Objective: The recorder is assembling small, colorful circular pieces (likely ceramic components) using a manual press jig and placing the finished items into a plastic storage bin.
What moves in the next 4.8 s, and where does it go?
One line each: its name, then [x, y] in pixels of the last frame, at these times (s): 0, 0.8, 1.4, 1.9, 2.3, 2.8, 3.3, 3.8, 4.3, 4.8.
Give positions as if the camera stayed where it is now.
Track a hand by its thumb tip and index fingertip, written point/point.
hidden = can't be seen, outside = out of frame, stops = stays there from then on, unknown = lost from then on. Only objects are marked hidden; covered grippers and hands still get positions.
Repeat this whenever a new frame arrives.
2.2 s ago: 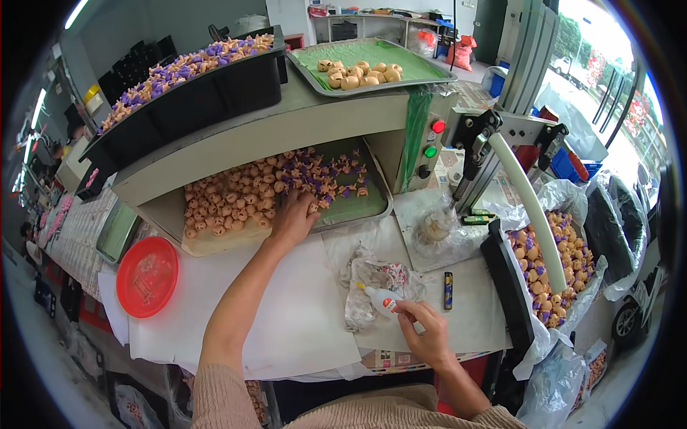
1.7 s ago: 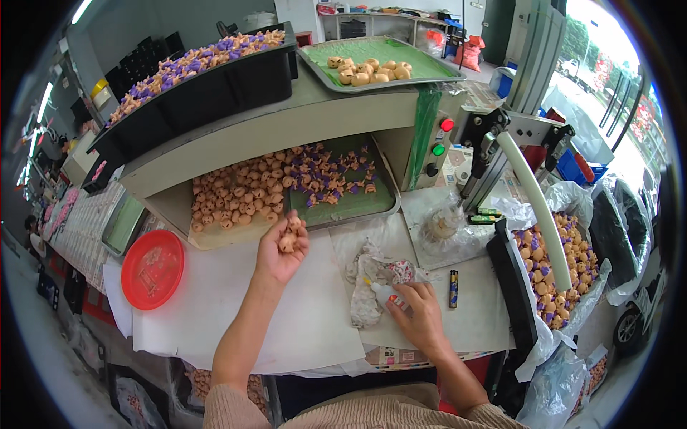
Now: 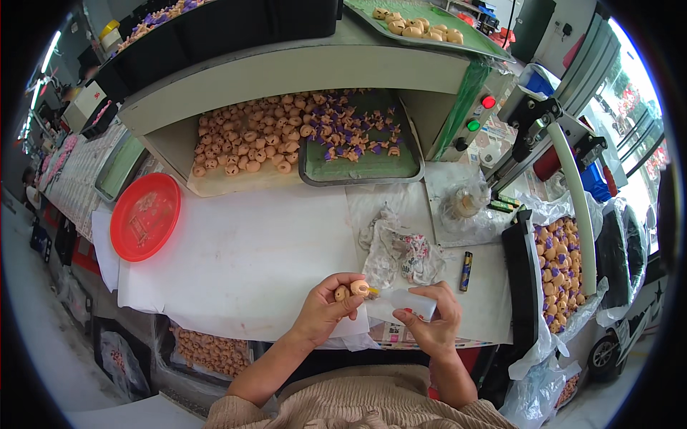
white glue bottle with yellow nozzle: [410, 304] [412, 309] [413, 307] [340, 319] [402, 261] [407, 265] stops
peach doll head: [360, 287] [360, 288] [357, 284] [310, 333] [406, 279] [404, 294] [335, 285] [349, 283] [349, 285] [369, 301]
peach doll head: [341, 293] [341, 292] [339, 287] hidden hidden hidden [315, 315] [327, 313] [327, 314] [352, 306]
purple and peach doll body: hidden hidden hidden hidden hidden hidden [387, 139] [396, 143] [400, 226] [392, 300]
left hand: [361, 298]/[363, 278] [361, 300]/[360, 279] [359, 296]/[360, 275] [318, 337]/[311, 325] [399, 287]/[402, 291] [395, 294]/[405, 291] [323, 288]/[338, 277] [339, 287]/[353, 273] [339, 286]/[353, 273] [363, 306]/[372, 288]
right hand: [395, 312]/[413, 293] [397, 315]/[415, 295] [396, 310]/[416, 294] [378, 326]/[390, 306] [459, 267]/[470, 254] [442, 155]/[441, 141] [390, 145]/[392, 134] [397, 140]/[398, 131] [398, 232]/[386, 227] [390, 312]/[385, 293]

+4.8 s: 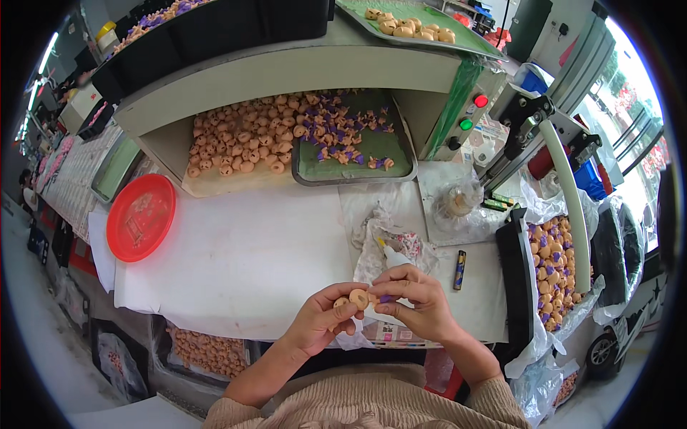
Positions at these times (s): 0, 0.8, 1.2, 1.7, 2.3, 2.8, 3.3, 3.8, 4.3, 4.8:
long white press lever: [573, 199] [573, 199] [602, 97] [507, 56] stops
peach doll head: [359, 299] [373, 304] [359, 292] [325, 277] [330, 278] [355, 232] [415, 205] [437, 209] [459, 200] [458, 200]
peach doll head: [341, 305] [355, 301] [350, 311] [324, 299] [334, 305] [385, 257] hidden hidden hidden hidden
purple and peach doll body: [381, 298] [390, 303] [381, 277] [345, 258] [352, 261] [406, 213] [465, 193] [479, 204] [487, 193] hidden
assembled purple and peach doll: [456, 201] [456, 201] [456, 201] [456, 201] [456, 201] [475, 211] [546, 243] [565, 237] hidden hidden
left hand: [352, 305]/[362, 287] [373, 308]/[377, 296] [371, 290]/[378, 277] [341, 275]/[344, 258] [351, 279]/[355, 261] [407, 229]/[410, 215] [466, 203]/[464, 200] [485, 213]/[479, 209] [493, 204]/[489, 191] [487, 207]/[484, 193]
right hand: [380, 310]/[374, 291] [393, 311]/[388, 292] [601, 109]/[598, 89] [525, 208]/[521, 201] [585, 128]/[581, 117] [509, 219]/[506, 205] [558, 254]/[563, 241] [581, 239]/[581, 239] [577, 254]/[577, 245] [594, 106]/[597, 94]

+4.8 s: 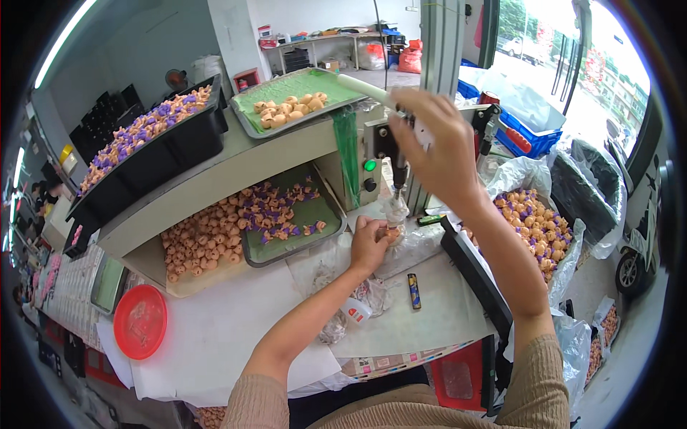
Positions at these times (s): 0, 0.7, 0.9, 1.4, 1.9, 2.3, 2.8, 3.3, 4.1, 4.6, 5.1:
white glue bottle with yellow nozzle: [355, 310] [355, 310] [355, 310] [366, 317] [375, 316] [369, 328] [367, 329] [370, 335] [375, 332] [361, 314] [357, 309]
long white press lever: [370, 93] [502, 193] [485, 188] stops
peach doll head: hidden hidden hidden [274, 364] [290, 337] [296, 334] [297, 335] [299, 335] [301, 335] [289, 335] [274, 344]
peach doll head: hidden hidden hidden [271, 390] [284, 365] [289, 361] [289, 361] hidden hidden [281, 360] [267, 371]
left hand: [393, 238]/[386, 228] [360, 281]/[360, 269] [308, 308]/[313, 300] [267, 367]/[274, 350] [285, 344]/[287, 330] [292, 340]/[294, 327] [293, 341]/[294, 329] [297, 343]/[296, 329] [299, 342]/[297, 328] [281, 339]/[288, 330] [264, 347]/[273, 337]
right hand: [392, 124]/[397, 105] [486, 287]/[474, 272] [386, 333]/[384, 315] [341, 347]/[346, 334] [339, 326]/[344, 319] [324, 337]/[336, 326] [322, 337]/[332, 326] [326, 340]/[336, 329] [331, 337]/[342, 326] [331, 320]/[340, 311] [295, 250]/[291, 244]

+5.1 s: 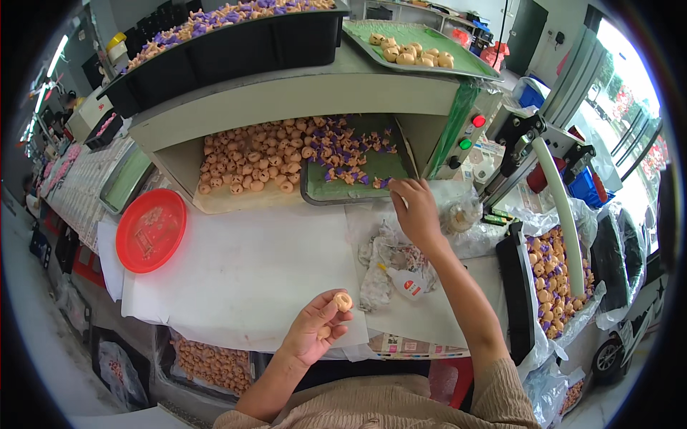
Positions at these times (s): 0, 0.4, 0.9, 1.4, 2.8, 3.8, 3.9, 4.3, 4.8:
white glue bottle with yellow nozzle: [407, 283] [407, 283] [407, 283] [407, 283] [407, 283] [407, 283] [407, 283] [415, 286] [423, 286]
long white press lever: [566, 212] [566, 212] [566, 212] [566, 212] [566, 212] [568, 131] [591, 195] [567, 213] [567, 213]
peach doll head: [458, 216] [458, 216] [458, 216] [458, 216] [561, 255] hidden hidden hidden hidden
peach doll head: [342, 301] [334, 303] [367, 305] [372, 309] [414, 240] [467, 218] [468, 218] [462, 217] [462, 217]
peach doll head: [323, 332] [313, 336] hidden hidden hidden hidden hidden [393, 248] [347, 292]
purple and peach doll body: [383, 183] [382, 199] [385, 306] [386, 312] [422, 225] [470, 211] hidden hidden hidden
left hand: [331, 303]/[342, 292] [321, 309]/[329, 295] [362, 311]/[367, 294] [370, 313]/[375, 302] [433, 237]/[433, 230] [474, 222]/[473, 204] [470, 221]/[468, 205] [397, 236]/[404, 227] [351, 299]/[356, 277]
right hand: [395, 198]/[393, 190] [373, 209]/[371, 194] [388, 314]/[381, 299] [392, 319]/[387, 304] [554, 252]/[560, 241] [609, 117]/[598, 101] [630, 209]/[617, 183] [443, 290]/[449, 270] [416, 297]/[428, 285]

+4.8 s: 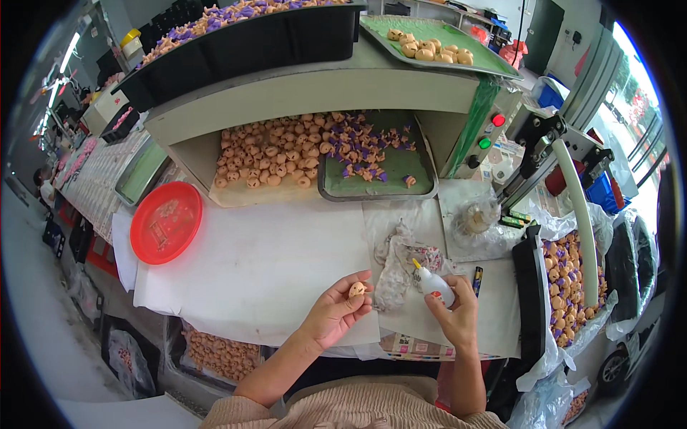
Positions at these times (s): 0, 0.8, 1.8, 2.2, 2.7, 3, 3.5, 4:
white glue bottle with yellow nozzle: [435, 286] [426, 313] [425, 317] [427, 317] [436, 306] [413, 288] [416, 283] [416, 283]
peach doll head: [357, 291] [376, 301] [378, 301] [378, 300] [377, 298] [353, 294] [348, 311] [364, 299]
purple and peach doll body: [409, 180] [409, 180] [409, 180] [409, 180] [409, 180] [409, 180] [412, 175] [395, 268]
left hand: [361, 297]/[367, 275] [379, 310]/[380, 294] [382, 313]/[381, 295] [383, 312]/[383, 293] [381, 310]/[378, 290] [355, 305]/[351, 284] [347, 323]/[347, 300] [360, 309]/[365, 286]
right hand: [427, 298]/[440, 285] [414, 313]/[428, 300] [415, 315]/[429, 303] [419, 313]/[432, 302] [427, 303]/[441, 293] [413, 288]/[424, 278] [410, 186]/[411, 178] [395, 271]/[387, 262]

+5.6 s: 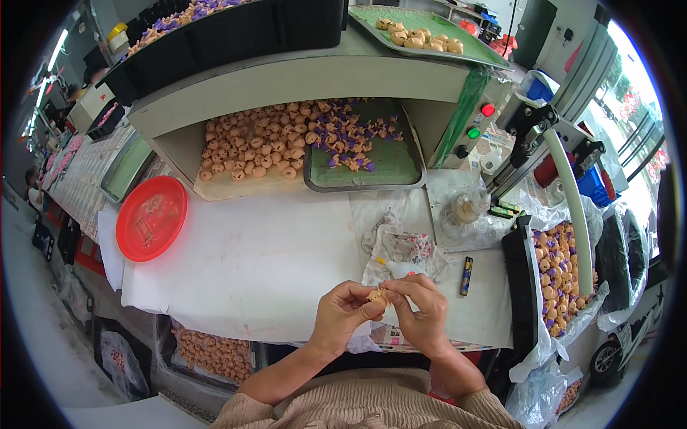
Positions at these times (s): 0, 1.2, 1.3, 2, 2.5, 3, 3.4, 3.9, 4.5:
long white press lever: [577, 207] [577, 207] [577, 207] [546, 65] [588, 198] [581, 201] stops
peach doll head: [466, 208] [491, 206] [564, 229] hidden hidden hidden hidden hidden hidden
peach doll head: [376, 299] [441, 219] [460, 207] [491, 205] [474, 205] stops
purple and peach doll body: hidden [504, 212] [571, 230] hidden hidden hidden hidden hidden hidden
purple and peach doll body: [383, 292] [453, 204] [469, 195] [498, 197] hidden hidden hidden hidden hidden
handful of peach doll heads: hidden hidden hidden hidden hidden hidden [238, 151] [229, 156] [323, 278]
left hand: [377, 302]/[374, 291] [444, 223]/[445, 210] [465, 211]/[462, 204] [489, 209]/[486, 195] [464, 217]/[468, 197] [268, 163]/[246, 140] [257, 159]/[251, 143] [248, 151]/[242, 145] [311, 254]/[330, 240]
right hand: [395, 290]/[393, 282] [503, 223]/[500, 211] [556, 233]/[561, 221] [572, 102]/[583, 87] [613, 256]/[611, 223] [505, 291]/[504, 275] [467, 299]/[466, 287] [454, 307]/[453, 297] [415, 292]/[422, 270]

